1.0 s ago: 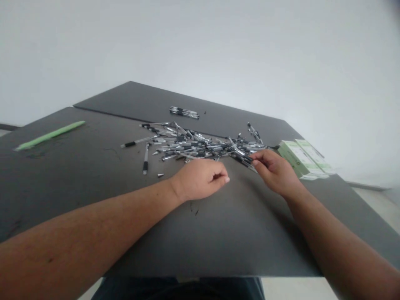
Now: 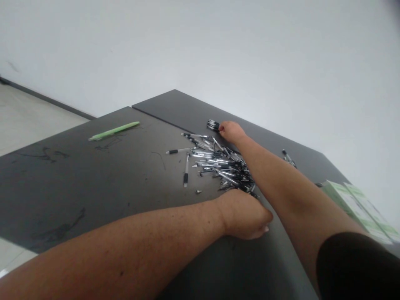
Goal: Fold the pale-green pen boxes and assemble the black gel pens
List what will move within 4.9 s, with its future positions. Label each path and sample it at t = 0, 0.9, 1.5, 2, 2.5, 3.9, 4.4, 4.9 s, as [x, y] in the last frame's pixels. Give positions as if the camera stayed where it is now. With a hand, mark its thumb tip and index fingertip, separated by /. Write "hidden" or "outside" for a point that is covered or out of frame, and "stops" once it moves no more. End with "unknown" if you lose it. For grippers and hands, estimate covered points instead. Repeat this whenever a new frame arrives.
black gel pen with clear barrel: hidden hidden hidden hidden hidden [279, 196] [295, 195] [287, 212]
thin black ink refill: hidden hidden hidden [274, 193] [277, 198] hidden hidden [272, 208]
left hand: [264, 230]/[255, 226] [263, 219]/[255, 221] [259, 216]/[255, 219] [259, 216]/[254, 218] [260, 216]/[254, 218] [260, 217]/[255, 220] [264, 206]/[263, 204] [269, 210]/[266, 207]
right hand: [223, 132]/[220, 131] [297, 187]/[294, 185] [292, 198]/[285, 194] [290, 205]/[280, 196] [294, 200]/[288, 198] [276, 199]/[275, 199] [288, 198]/[282, 191] [282, 213]/[273, 205]

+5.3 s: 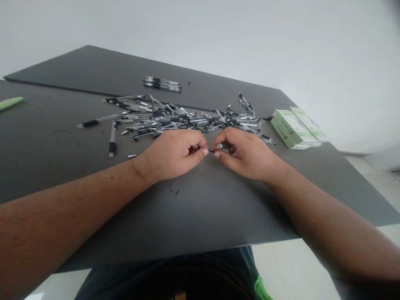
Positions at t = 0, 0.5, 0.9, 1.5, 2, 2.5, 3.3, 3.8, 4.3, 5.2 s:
black gel pen with clear barrel: [225, 147] [232, 126] [232, 126] [231, 128] [230, 129] [216, 145] [217, 141] [225, 134] [223, 136] [221, 138]
left hand: [203, 151]/[202, 154] [185, 125]/[183, 133] [174, 118]/[175, 125] [174, 119]/[175, 127] [182, 123]/[182, 130] [200, 145]/[204, 146] [197, 143]/[200, 139] [180, 128]/[182, 127] [183, 144]/[185, 145] [184, 146]/[185, 147]
right hand: [219, 154]/[214, 147] [237, 127]/[231, 130] [237, 130]/[231, 132] [236, 131]/[230, 133] [234, 132]/[228, 134] [220, 149]/[216, 147] [220, 146]/[218, 145] [226, 139]/[225, 136] [225, 141]/[223, 139] [224, 143]/[222, 140]

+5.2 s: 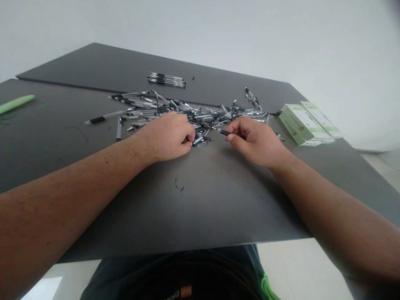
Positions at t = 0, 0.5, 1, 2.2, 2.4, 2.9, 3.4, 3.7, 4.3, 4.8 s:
black gel pen with clear barrel: [226, 133] [226, 135] [224, 137] [217, 144] [218, 145] stops
left hand: [188, 142]/[189, 143] [188, 142]/[189, 144] [195, 137]/[197, 137] [203, 143]/[204, 144] [203, 143]/[205, 145] [203, 143]/[205, 142] [204, 143]/[204, 144] stops
right hand: [230, 139]/[227, 136] [229, 139]/[227, 137] [227, 142]/[225, 141] [222, 148]/[218, 147] [222, 148]/[218, 147] [223, 148]/[219, 146] [223, 148]/[222, 148] stops

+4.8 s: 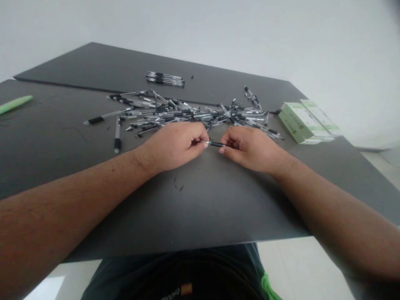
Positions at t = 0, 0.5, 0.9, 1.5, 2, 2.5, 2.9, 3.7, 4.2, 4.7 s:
black gel pen with clear barrel: [219, 145] [218, 145] [219, 145] [217, 146] [221, 148] [220, 140] [218, 146] [222, 140] [231, 125] [230, 128]
right hand: [221, 150]/[221, 148] [220, 148]/[220, 150] [221, 149]/[221, 150] [220, 150]/[218, 150] [220, 144]/[222, 151] [224, 145]/[224, 147] [220, 150]/[216, 145] [224, 145]/[223, 146] [228, 133]/[230, 135] [227, 134]/[229, 136]

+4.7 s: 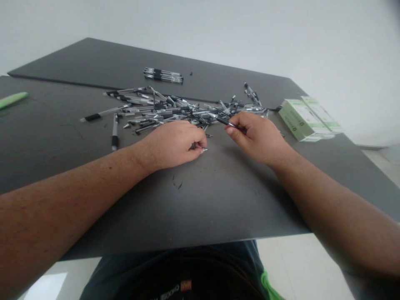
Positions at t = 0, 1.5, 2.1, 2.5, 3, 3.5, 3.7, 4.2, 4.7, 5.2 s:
clear pen cap: [202, 149] [206, 154] [208, 135] [194, 117] [200, 117] [206, 123] [207, 123] [209, 126] stops
left hand: [198, 148]/[200, 150] [201, 154]/[200, 155] [203, 140]/[200, 140] [194, 117]/[189, 115] [193, 110]/[191, 114] [201, 120]/[199, 122] [201, 120]/[201, 122] [204, 124]/[202, 126] [207, 126]/[203, 129] [206, 125]/[203, 130]

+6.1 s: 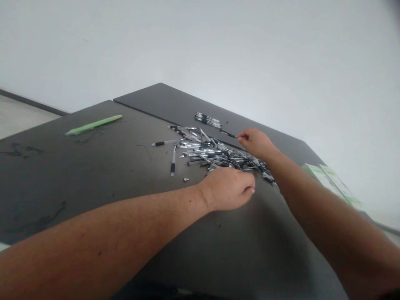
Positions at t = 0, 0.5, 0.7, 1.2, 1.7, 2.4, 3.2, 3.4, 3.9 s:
black gel pen with clear barrel: [234, 136] [210, 125] hidden hidden hidden hidden hidden hidden hidden
left hand: [251, 190]/[248, 192] [250, 189]/[245, 193] [250, 189]/[244, 193] [249, 190]/[244, 193] [250, 190]/[243, 193] [247, 190]/[246, 193] [244, 187]/[242, 188] [244, 185]/[242, 187] [239, 173]/[237, 173]
right hand: [239, 139]/[236, 140] [211, 127]/[212, 125] [209, 124]/[212, 115] [205, 124]/[207, 118] [211, 121]/[210, 113] [288, 165]/[282, 157] [275, 186]/[274, 187] [275, 184]/[272, 186] [277, 177]/[274, 175]

